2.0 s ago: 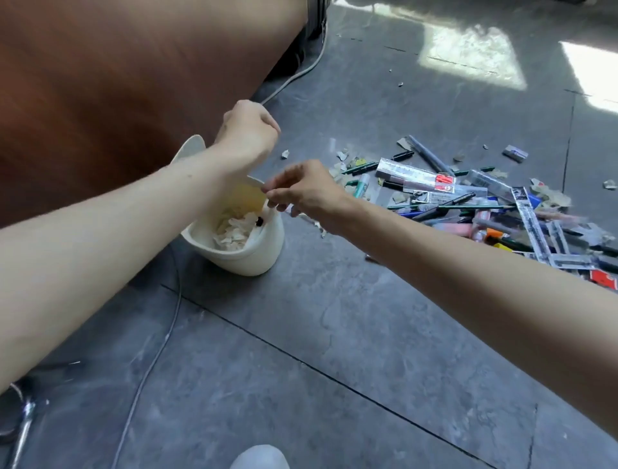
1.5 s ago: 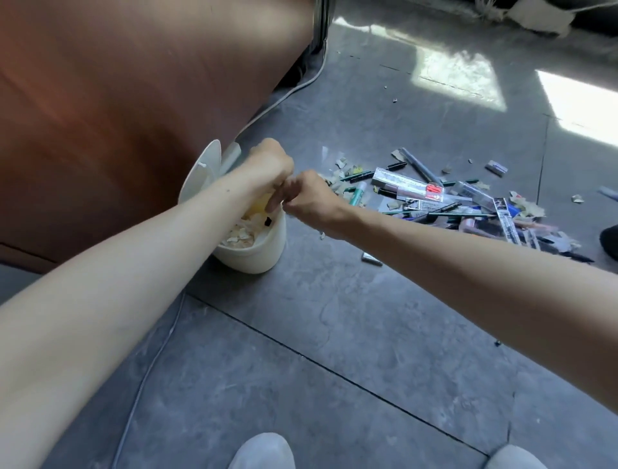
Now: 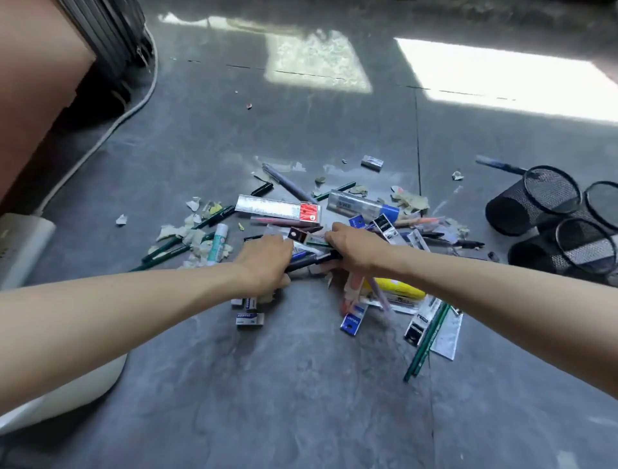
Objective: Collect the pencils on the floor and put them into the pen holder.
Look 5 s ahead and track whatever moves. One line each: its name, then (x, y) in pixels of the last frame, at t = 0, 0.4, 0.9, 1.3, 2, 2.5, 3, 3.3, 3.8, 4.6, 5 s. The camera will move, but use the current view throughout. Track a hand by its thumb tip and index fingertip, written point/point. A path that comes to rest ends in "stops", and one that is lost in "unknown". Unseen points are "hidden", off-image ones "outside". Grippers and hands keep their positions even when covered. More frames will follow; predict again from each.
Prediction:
lavender pen with clear cap: (380, 295) (317, 340) outside stops
orange highlighter: hidden (350, 263) (328, 279) (353, 280) (407, 283) (365, 422) (346, 442) stops
pink and white correction pen: (351, 292) (365, 333) (385, 460) stops
black pen: hidden hidden hidden (272, 382) (276, 385) (279, 419) (275, 462) stops
blue pen: (301, 256) (312, 283) (308, 325) (305, 361) (288, 402) (268, 436) outside stops
refill packet with black end: (309, 239) (313, 299) (337, 330) (336, 356) (336, 356) (320, 410) outside stops
blue and white eraser: (250, 319) hidden hidden hidden hidden (279, 417) outside stops
blue and white eraser: (250, 303) hidden hidden hidden (262, 378) (289, 393) (283, 430) stops
refill packet with blue end: (355, 315) (355, 315) (355, 315) (355, 315) (355, 315) (355, 315) (366, 296) (350, 321) (333, 328) (298, 288) (314, 359)
barcoded refill packet with black end: hidden hidden hidden hidden hidden (384, 336) (384, 336) (384, 336) (385, 345) (386, 294) (412, 347)
yellow glue stick: (398, 287) (398, 287) (398, 287) (398, 287) (398, 287) (398, 287) (398, 287) (411, 303) (439, 312) (401, 383) (401, 383)
pair of green pencils: (427, 341) (427, 341) (427, 341) (427, 341) (427, 341) (427, 341) (427, 341) (427, 341) (429, 384) (458, 403) (458, 403)
left hand: (287, 271)/(284, 254) (287, 302)/(287, 281) (295, 333)/(294, 321) (298, 366)/(287, 352) (281, 351)/(269, 340) (284, 394)/(293, 381) (339, 352)/(356, 334) (314, 377)/(325, 366) (331, 341)/(311, 339) (289, 304)/(296, 283) (302, 346)/(292, 358)
right hand: (321, 268)/(332, 248) (323, 328)/(337, 307) (344, 279)/(325, 262) (337, 296)/(330, 279) (323, 294)/(330, 280) (327, 393)/(335, 368) (373, 335)/(370, 323) (408, 316)/(386, 291) (394, 333)/(400, 315) (355, 305)/(372, 247) (369, 288)/(369, 299)

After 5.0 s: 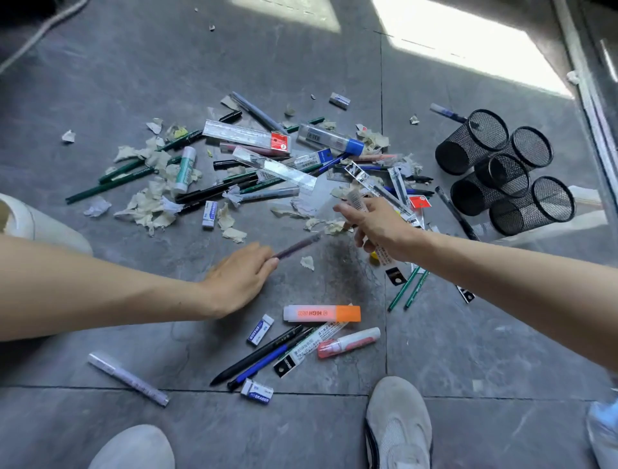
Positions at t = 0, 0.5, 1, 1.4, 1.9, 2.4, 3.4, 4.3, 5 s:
blue and white eraser: (210, 215) (210, 215) (210, 215) (210, 215) (210, 215) (209, 209) (249, 297) stops
refill packet with blue end: (295, 248) (299, 280) (303, 345) (297, 331) (292, 333) (266, 354) stops
barcoded refill packet with black end: (377, 239) (373, 237) (347, 257) (343, 226) (356, 237) (324, 325) (318, 339) stops
green and white glue stick: (185, 170) (185, 170) (185, 170) (185, 170) (185, 170) (185, 170) (185, 170) (181, 169) (202, 156)
heap of shredded paper: (151, 206) (151, 206) (151, 206) (151, 206) (151, 206) (151, 206) (151, 206) (145, 199) (169, 242)
left hand: (276, 258)/(267, 270) (282, 282)/(281, 277) (284, 325)/(284, 325) (280, 315)/(280, 317) (275, 312)/(279, 317) (227, 252)/(241, 234) (229, 243)/(223, 203) (190, 228)/(179, 193) (154, 174)/(142, 154)
right hand: (339, 204)/(338, 215) (343, 217)/(333, 204) (306, 224)/(308, 238) (320, 195)/(317, 212) (326, 221)/(324, 212) (283, 316)/(287, 314) (287, 248)/(281, 246) (282, 192)/(272, 177) (236, 179)/(228, 173)

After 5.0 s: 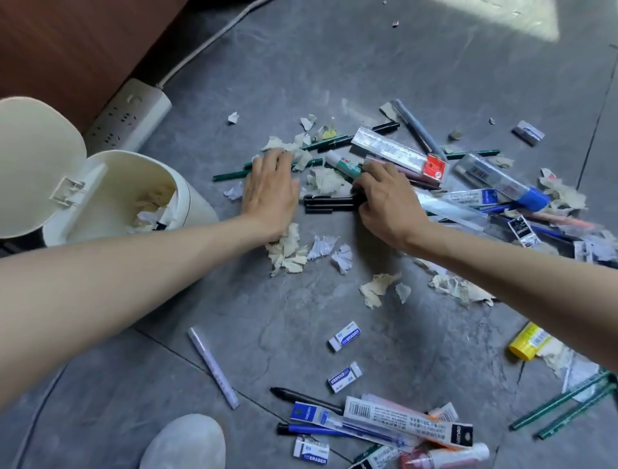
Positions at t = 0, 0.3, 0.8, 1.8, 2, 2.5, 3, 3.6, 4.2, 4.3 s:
green and white glue stick: (346, 167) (367, 167) (372, 165) hidden hidden (374, 165) stops
green pencil: (266, 170) (266, 170) (266, 170) (277, 174) (282, 186) (304, 184) (329, 151) (361, 141) (389, 151) (381, 149)
green pencil: (309, 148) (309, 148) (309, 148) (309, 148) (309, 148) (309, 148) (327, 135) (355, 136) (393, 168) (387, 169)
bunch of black pens: (336, 204) (336, 204) (345, 221) stops
left hand: (294, 173)/(290, 150) (326, 195)/(332, 188) (317, 191)/(333, 173) (241, 172)/(248, 158) (254, 183)/(263, 161) (264, 179)/(280, 169) (290, 162)/(293, 160) (345, 167)/(340, 160) (324, 182)/(323, 156) (318, 182)/(319, 161)
right hand: (371, 200)/(363, 189) (384, 199)/(377, 190) (375, 212)/(378, 200) (313, 173)/(301, 171) (328, 184)/(317, 187) (358, 187)/(353, 186) (327, 196)/(325, 198) (348, 129)/(350, 147) (381, 150)/(396, 157) (378, 148)/(394, 147)

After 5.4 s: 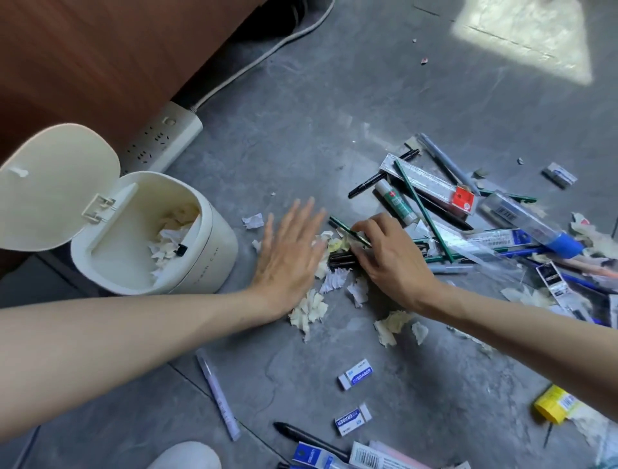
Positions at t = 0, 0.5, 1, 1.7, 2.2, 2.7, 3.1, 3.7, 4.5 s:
green pencil: (357, 237) (374, 246) (411, 220) (422, 250) (428, 242) (415, 291) (422, 262) (447, 248) (447, 248)
bunch of black pens: (348, 259) (348, 259) (348, 259) (397, 270) (385, 257) (383, 264) (395, 247) stops
heap of shredded paper: (311, 295) (323, 306) (317, 309) (318, 313) (326, 348) (322, 356) (317, 362) (311, 367) (311, 367)
left hand: (321, 234)/(321, 201) (343, 254)/(342, 218) (344, 242)/(351, 203) (380, 275)/(389, 243) (334, 331)/(339, 280) (343, 334)/(351, 285) (392, 338)/(405, 303) (434, 308)/(429, 273) (468, 347)/(475, 316)
right hand: (352, 243)/(356, 228) (380, 254)/(377, 216) (390, 240)/(397, 239) (412, 274)/(413, 258) (419, 255)/(424, 242) (405, 305)/(402, 256) (442, 247)/(432, 222) (478, 359)/(464, 340) (496, 355)/(509, 320)

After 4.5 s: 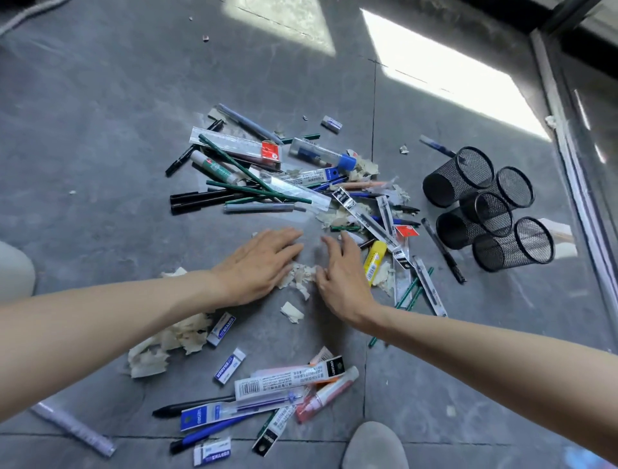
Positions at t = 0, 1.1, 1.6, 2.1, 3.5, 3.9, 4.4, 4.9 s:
yellow glue stick: (373, 262) (413, 284) (370, 282) (405, 283) (373, 273) stops
heap of shredded paper: (172, 338) (172, 338) (172, 338) (172, 338) (216, 275) (226, 262) (234, 253) (251, 260)
left hand: (295, 263)/(302, 242) (339, 239)/(340, 231) (328, 237)/(336, 232) (335, 283)/(339, 255) (204, 304)/(183, 239) (218, 278)/(194, 228) (231, 253)/(220, 212) (242, 236)/(246, 221)
right hand: (320, 263)/(324, 236) (398, 291)/(407, 295) (349, 290)/(349, 284) (394, 292)/(400, 271) (265, 348)/(250, 266) (245, 257)/(260, 212) (230, 286)/(239, 238) (246, 240)/(257, 212)

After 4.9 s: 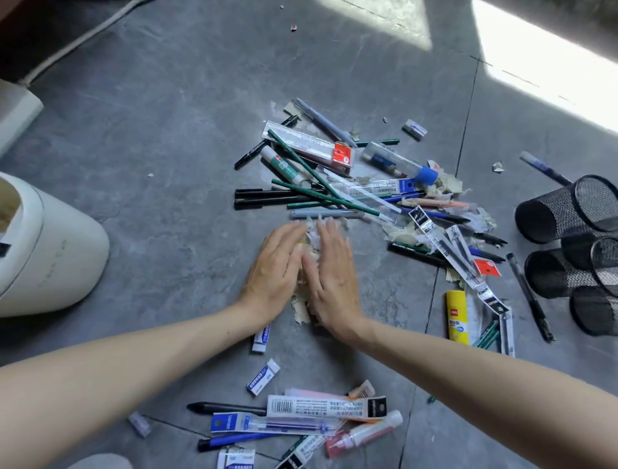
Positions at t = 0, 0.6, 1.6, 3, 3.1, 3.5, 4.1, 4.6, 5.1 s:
heap of shredded paper: (305, 271) (311, 252) outside outside stops
small clump of paper scraps: hidden (302, 314) (302, 314) (302, 314) (302, 314) (302, 314) (304, 310) (313, 294) (317, 289)
left hand: (300, 244)/(306, 226) (307, 212)/(315, 219) outside outside outside (153, 189)/(181, 179) (291, 305)/(292, 292) (304, 310)/(294, 280) (307, 298)/(305, 287)
right hand: (303, 249)/(319, 218) (316, 212)/(302, 215) outside outside outside (192, 144)/(181, 139) (300, 330)/(314, 278) (313, 315)/(315, 277) (322, 287)/(329, 293)

